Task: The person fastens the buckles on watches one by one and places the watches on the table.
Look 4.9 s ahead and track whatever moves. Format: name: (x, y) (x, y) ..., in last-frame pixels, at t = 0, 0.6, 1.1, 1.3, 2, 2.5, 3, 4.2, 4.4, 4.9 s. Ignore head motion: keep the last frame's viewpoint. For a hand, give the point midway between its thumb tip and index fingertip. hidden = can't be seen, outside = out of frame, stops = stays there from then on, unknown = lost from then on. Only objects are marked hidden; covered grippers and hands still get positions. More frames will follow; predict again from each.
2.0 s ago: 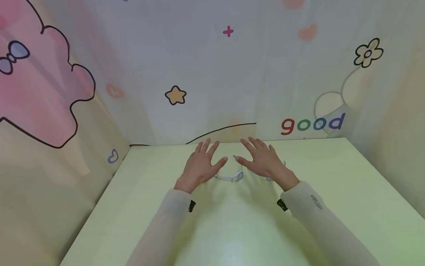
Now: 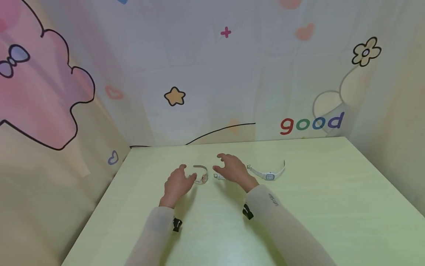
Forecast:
white-strap watch with rose-gold case: (204, 178) (204, 178) (204, 178) (204, 178) (204, 178) (205, 177) (204, 179) (203, 171) (205, 170) (208, 169)
left hand: (195, 167) (196, 174) (194, 175) (193, 175) (194, 176) (194, 178) (194, 180) (196, 163) (198, 160) (202, 156)
right hand: (218, 160) (214, 162) (209, 163) (209, 163) (208, 165) (210, 167) (212, 169) (211, 155) (213, 154) (217, 153)

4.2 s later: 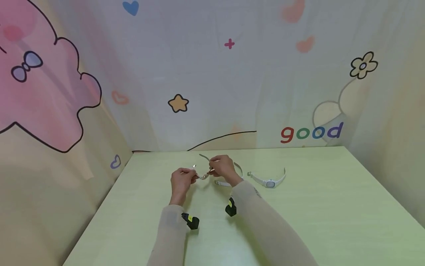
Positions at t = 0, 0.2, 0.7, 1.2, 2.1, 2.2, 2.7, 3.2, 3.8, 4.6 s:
white-strap watch with rose-gold case: (205, 176) (206, 175) (209, 174) (213, 174) (224, 175) (225, 175) (228, 173) stops
left hand: (198, 168) (200, 165) (203, 161) (209, 160) (220, 158) (221, 158) (223, 156) (226, 155) (228, 153) (231, 156)
right hand: (212, 160) (214, 160) (218, 159) (221, 159) (232, 158) (233, 158) (237, 157) (241, 156) (240, 160) (238, 161)

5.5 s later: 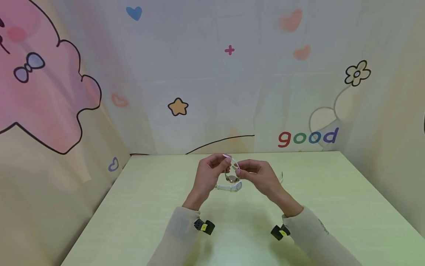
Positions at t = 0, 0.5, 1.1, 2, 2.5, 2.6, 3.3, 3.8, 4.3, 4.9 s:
left hand: (231, 157) (233, 159) (233, 160) (236, 162) stops
right hand: (236, 167) (238, 166) (238, 166) (238, 166) (239, 164) (239, 164) (239, 165) (241, 160) (242, 160) (244, 157)

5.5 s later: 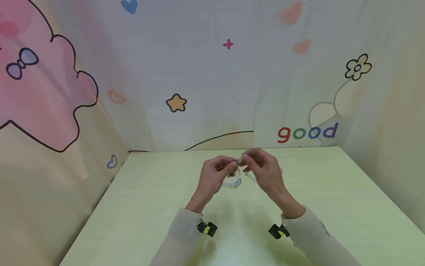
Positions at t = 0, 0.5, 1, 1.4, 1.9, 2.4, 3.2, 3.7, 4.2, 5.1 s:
left hand: (238, 161) (237, 162) (236, 162) (236, 160) (237, 163) (236, 161) (238, 169) (238, 171) (235, 162) (236, 164)

